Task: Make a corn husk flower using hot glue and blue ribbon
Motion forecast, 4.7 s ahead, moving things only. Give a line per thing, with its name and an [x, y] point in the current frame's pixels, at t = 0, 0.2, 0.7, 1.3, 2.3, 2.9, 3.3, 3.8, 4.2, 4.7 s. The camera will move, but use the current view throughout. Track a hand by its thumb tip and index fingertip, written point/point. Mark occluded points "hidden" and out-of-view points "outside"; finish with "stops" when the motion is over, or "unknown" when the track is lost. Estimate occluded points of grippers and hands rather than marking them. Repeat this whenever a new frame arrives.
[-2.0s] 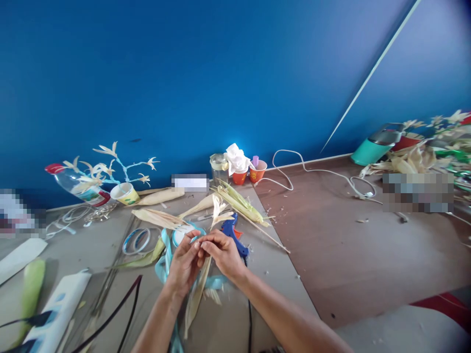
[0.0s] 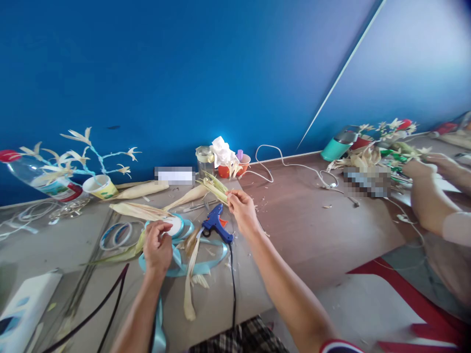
small corn husk flower on a stem: [233, 172] [233, 182] [243, 184] [243, 188] stops
left hand: [167, 233]/[172, 227] [173, 230]/[174, 227] [177, 228]/[180, 229] [170, 230]/[173, 225] [141, 228]/[146, 226] [121, 238]/[99, 239] [118, 237]/[110, 230] [122, 243]/[111, 243] [122, 244]/[123, 246] [113, 238]/[109, 236]
right hand: [229, 195]/[227, 197] [239, 208]/[234, 211] [257, 209]/[253, 209] [207, 242]/[187, 247] [203, 220]/[197, 224] [209, 223]/[198, 225] stops

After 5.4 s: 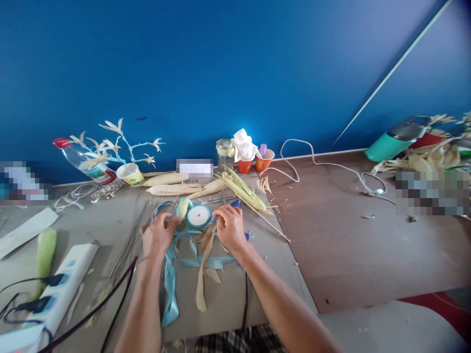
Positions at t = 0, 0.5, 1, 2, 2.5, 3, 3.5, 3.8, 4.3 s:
pale green corn husk: [181, 213] [182, 212] [172, 208] [204, 215] [208, 214] stops
thin stem stick: [148, 219] [160, 216] [159, 217] [189, 216] [201, 223] [200, 224] [215, 220] [216, 222] [195, 225]
left hand: [177, 217]/[173, 219] [168, 214]/[163, 213] [163, 218]/[165, 218] [192, 220]/[193, 222] [199, 226]/[199, 228] [199, 226]/[199, 229] [205, 230]/[206, 233] [205, 230]/[207, 233] [200, 227]/[200, 231]
right hand: [223, 217]/[213, 218] [224, 217]/[214, 217] [223, 217]/[213, 217] [211, 220]/[210, 225] [216, 220]/[214, 225] [215, 219]/[213, 224] [221, 217]/[218, 224] stops

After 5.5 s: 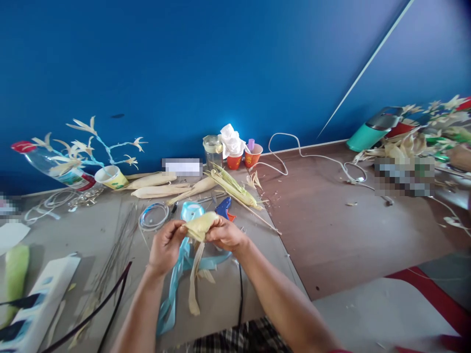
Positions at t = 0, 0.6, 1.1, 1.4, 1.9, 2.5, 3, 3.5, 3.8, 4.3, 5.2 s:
pale green corn husk: [200, 226] [231, 201] [229, 187] [236, 192] stops
thin stem stick: [169, 216] [136, 203] [139, 209] [152, 212] [154, 212] [169, 204] [169, 201] [176, 203] [179, 202] [185, 239] [168, 203]
narrow corn husk strip: hidden [174, 221] [171, 222] [181, 223] [183, 220] [184, 225] [191, 231] [190, 223] [189, 223] [215, 198] [186, 225]
left hand: [187, 228]/[188, 231] [160, 221]/[160, 222] [159, 216]/[158, 222] [169, 217]/[167, 222] [169, 218]/[172, 216] [186, 222]/[184, 227] [184, 224]/[184, 228] [192, 227]/[190, 228] [192, 228]/[192, 227] [182, 237]/[180, 239] [184, 222]/[185, 222]
right hand: [205, 237]/[205, 233] [239, 204]/[239, 206] [241, 185]/[232, 189] [201, 217]/[198, 209] [193, 222]/[193, 230] [183, 239]/[193, 237] [190, 226]/[195, 236] [194, 222]/[200, 234] [195, 224]/[200, 234] [218, 202]/[215, 212] [196, 223]/[192, 216]

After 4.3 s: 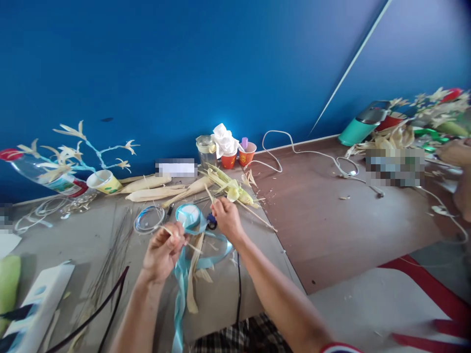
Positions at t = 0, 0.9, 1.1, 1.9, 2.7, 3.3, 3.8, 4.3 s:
thin stem stick: [181, 240] [164, 205] [165, 204] [165, 205] [165, 200] [170, 205] [167, 211] hidden
narrow corn husk strip: [211, 198] [183, 226] [181, 225] [177, 226] [174, 224] [178, 226] [176, 227] [173, 226]
left hand: [179, 238]/[177, 240] [181, 223]/[182, 223] [180, 224]/[181, 223] [182, 226]/[181, 226] [182, 227]/[181, 227] [187, 228]/[185, 231] [185, 228]/[185, 227] unknown
right hand: [214, 201]/[212, 212] [192, 224]/[189, 216] [182, 241]/[181, 219] [184, 235]/[177, 226] [183, 235]/[183, 228] [188, 228]/[190, 233] [191, 223]/[202, 237] [179, 242]/[188, 239]

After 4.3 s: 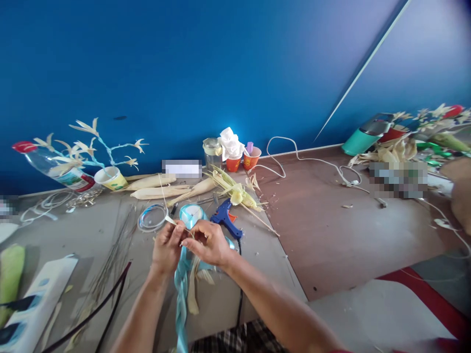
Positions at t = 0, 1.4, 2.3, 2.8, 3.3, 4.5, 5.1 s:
thin stem stick: hidden [178, 203] [190, 216] [186, 205] hidden [168, 202] [161, 200]
narrow corn husk strip: [177, 225] [189, 224] [194, 230] [196, 227] [190, 225] stops
right hand: [183, 241]/[191, 239] [197, 221]/[206, 230] [193, 226]/[196, 226] [200, 213]/[205, 220] [190, 227]/[194, 229] [193, 222]/[202, 226] [193, 222]/[201, 227]

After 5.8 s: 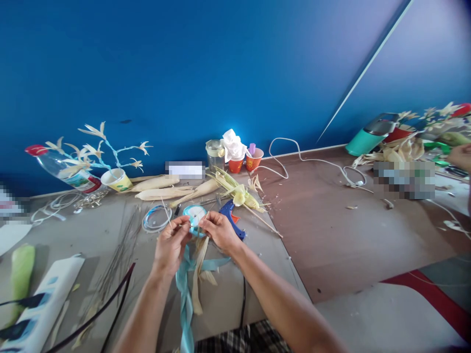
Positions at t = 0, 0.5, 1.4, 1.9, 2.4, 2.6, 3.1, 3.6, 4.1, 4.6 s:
thin stem stick: [166, 212] [177, 205] [191, 209] [179, 205] [177, 205] [179, 204] [167, 211] [191, 211] [187, 210] [172, 203]
narrow corn husk strip: [192, 225] [197, 226] [200, 229] [196, 229] [195, 226] [196, 227] [194, 226] [201, 230] [198, 230] [196, 228]
left hand: [190, 224]/[187, 218] [197, 228]/[193, 228] [200, 234]/[197, 238] [196, 233]/[185, 237] [195, 232]/[191, 225] [195, 233]/[192, 230] [186, 225]/[187, 224] [202, 238]/[202, 234] [198, 239]/[194, 236] [194, 231]/[186, 234]

